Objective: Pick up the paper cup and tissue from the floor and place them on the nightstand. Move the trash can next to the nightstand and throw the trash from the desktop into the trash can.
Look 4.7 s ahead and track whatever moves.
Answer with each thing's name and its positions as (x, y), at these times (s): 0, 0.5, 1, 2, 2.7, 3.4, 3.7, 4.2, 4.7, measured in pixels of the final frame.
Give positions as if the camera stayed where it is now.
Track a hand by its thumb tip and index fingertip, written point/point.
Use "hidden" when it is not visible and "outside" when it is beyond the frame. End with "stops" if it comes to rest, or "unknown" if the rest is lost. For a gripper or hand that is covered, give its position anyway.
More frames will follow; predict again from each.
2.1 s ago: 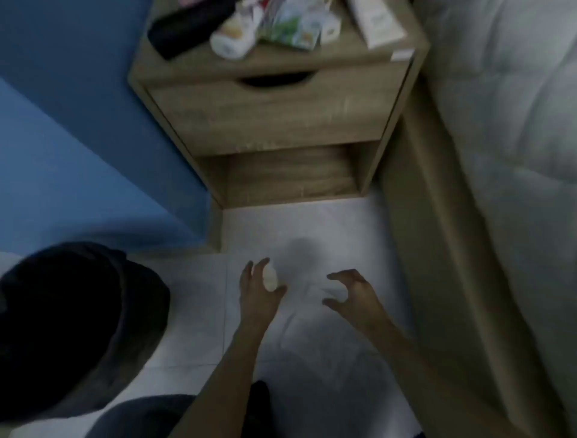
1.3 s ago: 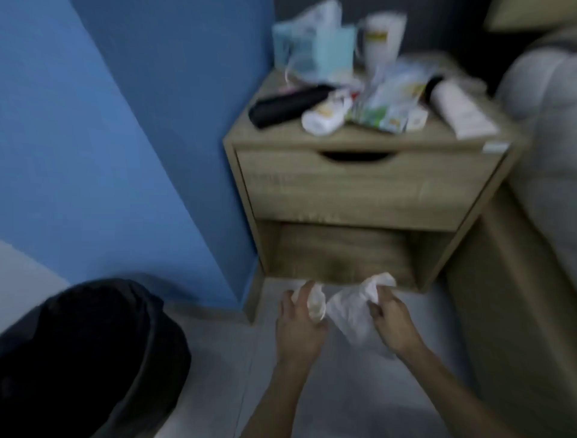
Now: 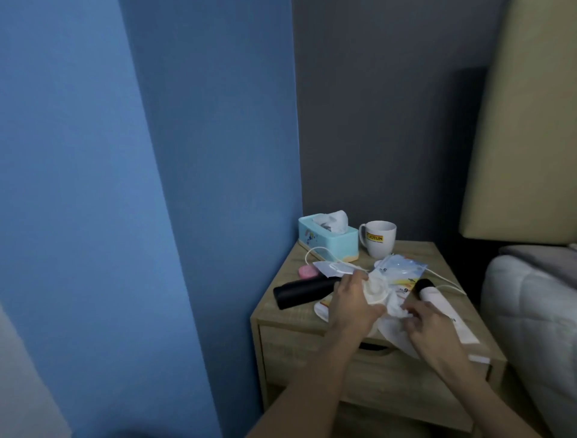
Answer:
crumpled white tissue: (399, 316) (401, 303) (410, 306) stops
left hand: (384, 305)/(367, 275) (376, 295)/(358, 266) (373, 356)/(374, 329) (358, 383)/(367, 328) (354, 367)/(358, 346) (361, 77)/(373, 90) (258, 16)/(273, 38) outside outside
right hand: (410, 320)/(403, 313) (403, 327)/(405, 319) (394, 322)/(395, 319) (400, 365)/(401, 334) (398, 367)/(402, 334) (403, 33)/(386, 53) outside (128, 428)/(96, 429) outside

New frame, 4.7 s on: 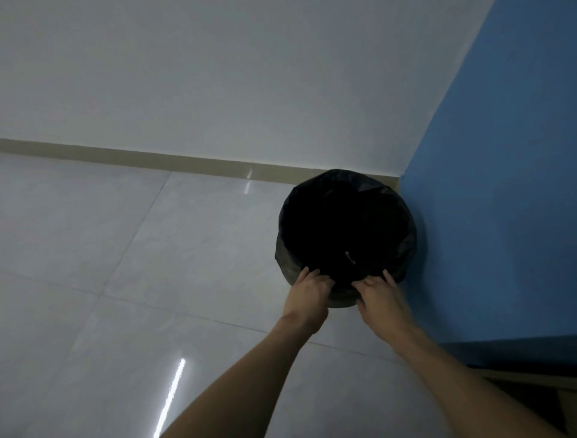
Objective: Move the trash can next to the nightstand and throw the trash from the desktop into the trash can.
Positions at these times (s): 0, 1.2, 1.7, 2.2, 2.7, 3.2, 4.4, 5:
trash can with black liner: (345, 237) outside outside stops
left hand: (319, 295)/(335, 277) outside unknown
right hand: (362, 300)/(354, 285) outside unknown

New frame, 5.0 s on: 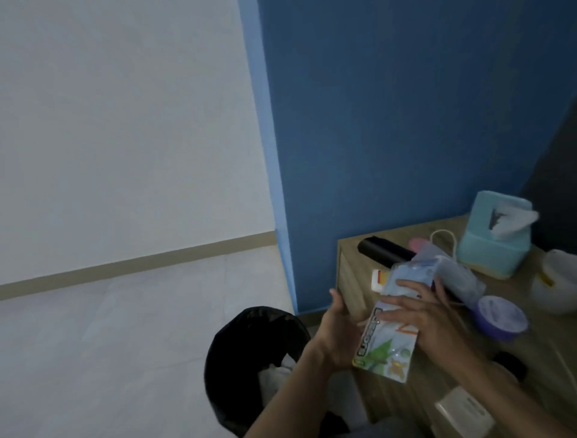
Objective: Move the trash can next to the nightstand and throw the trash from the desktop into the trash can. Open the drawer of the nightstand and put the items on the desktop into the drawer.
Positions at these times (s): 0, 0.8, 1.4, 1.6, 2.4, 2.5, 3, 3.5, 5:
trash can with black liner: (260, 370) (260, 370) (259, 364) (256, 358) (245, 287) stops
colorful scissors packaging: (396, 321) (265, 376) (256, 298) stops
wooden nightstand drawer: (356, 379) (356, 379) (356, 379) (356, 379) (356, 379) (356, 379) (356, 379) (376, 344) (340, 350)
white tube with black cap: (475, 402) (475, 402) (475, 402) (475, 402) (475, 402) (475, 402) (475, 402) (475, 402) (486, 384)
left hand: (341, 287)/(388, 317) (240, 374)/(245, 377) (221, 384)/(222, 375) (225, 401)/(210, 395) (228, 322)/(232, 317) (232, 325)/(231, 323) (384, 356)/(389, 354) (391, 344)/(401, 351) (396, 348)/(396, 325)
right hand: (389, 311)/(373, 315) (306, 397)/(310, 396) (299, 394)/(300, 390) (291, 386)/(292, 383) (281, 298)/(277, 307) (286, 298)/(288, 300) (402, 366)/(413, 349) (410, 377)/(416, 350) (459, 389)/(468, 380)

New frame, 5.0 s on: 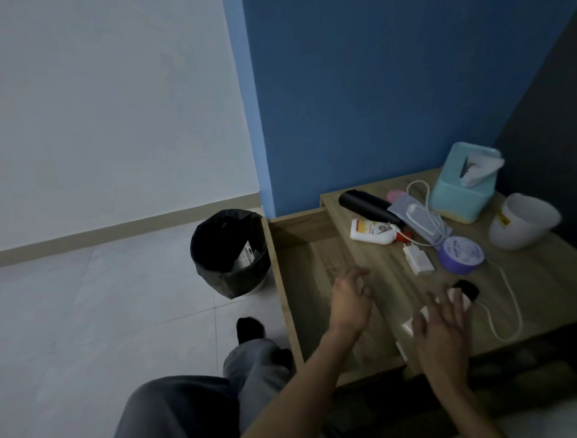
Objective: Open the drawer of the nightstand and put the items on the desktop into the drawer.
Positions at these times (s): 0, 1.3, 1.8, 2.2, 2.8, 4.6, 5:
white charger plug: (417, 259) (391, 275) hidden hidden hidden (343, 361) (343, 361)
white glue bottle with red cap: (375, 232) (375, 232) (375, 232) (375, 232) (375, 236) (297, 291) (297, 296)
long black case: (371, 208) (371, 208) (371, 208) (371, 208) (362, 203) (315, 279) (325, 281)
right hand: (420, 315)/(429, 309) (379, 292)/(389, 278) unknown

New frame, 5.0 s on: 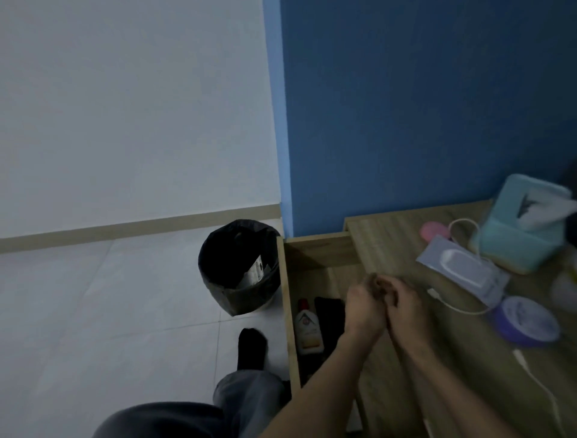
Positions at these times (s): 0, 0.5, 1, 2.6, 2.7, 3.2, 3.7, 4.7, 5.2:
pale wet wipes pack: (463, 269) (463, 269) (464, 272) (306, 289) (306, 289) (315, 288) stops
round purple jar: (526, 321) (521, 315) (518, 316) (329, 283) (329, 281) (343, 282) stops
small round pink case: (434, 232) (434, 232) (434, 232) (434, 232) (434, 232) (434, 232) (436, 231) (401, 272) (357, 366)
left hand: (381, 292)/(377, 276) (436, 275)/(425, 255) (456, 270)/(425, 258) (303, 304)/(311, 297) (309, 303)/(318, 298) (366, 253)/(371, 241) (428, 248)/(426, 226) (404, 283)/(396, 261) (368, 376)/(353, 344)
right hand: (385, 296)/(377, 279) (488, 327)/(531, 312) (490, 327)/(531, 308) (323, 296)/(333, 278) (325, 287)/(334, 272) (406, 273)/(408, 257) (468, 288)/(469, 282) (411, 308)/(409, 292) (410, 307)/(411, 289)

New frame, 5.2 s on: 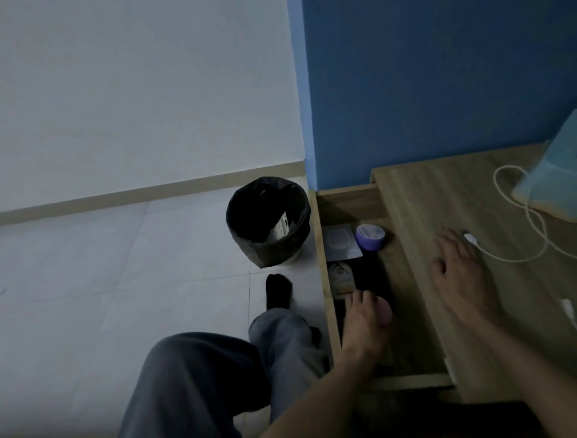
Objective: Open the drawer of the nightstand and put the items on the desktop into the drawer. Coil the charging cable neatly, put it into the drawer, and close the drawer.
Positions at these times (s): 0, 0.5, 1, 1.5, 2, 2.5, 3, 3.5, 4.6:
wooden nightstand drawer: (371, 284) (371, 284) (371, 284) (389, 286) (413, 300) (401, 288) (388, 278) (391, 280) (375, 277)
small round pink case: (380, 311) (377, 325) (373, 342) hidden hidden hidden hidden hidden hidden
white charging cable: (539, 230) (539, 230) (539, 230) (539, 230) (539, 230) (539, 230) (539, 230) (539, 230) (540, 243)
left hand: (391, 320)/(378, 291) (374, 329)/(368, 304) (353, 255)/(329, 246) (391, 242)/(391, 259) (432, 253)/(416, 255) (419, 268)/(421, 263) (392, 259)/(391, 265) (407, 273)/(386, 259) (503, 204)/(510, 191)
right hand: (440, 257)/(443, 239) (440, 257)/(442, 236) (439, 256)/(442, 238) (445, 266)/(441, 251) (546, 338)/(552, 318) (551, 333)/(553, 327) (418, 258)/(418, 260) (423, 258)/(421, 254) (560, 235)/(565, 230)

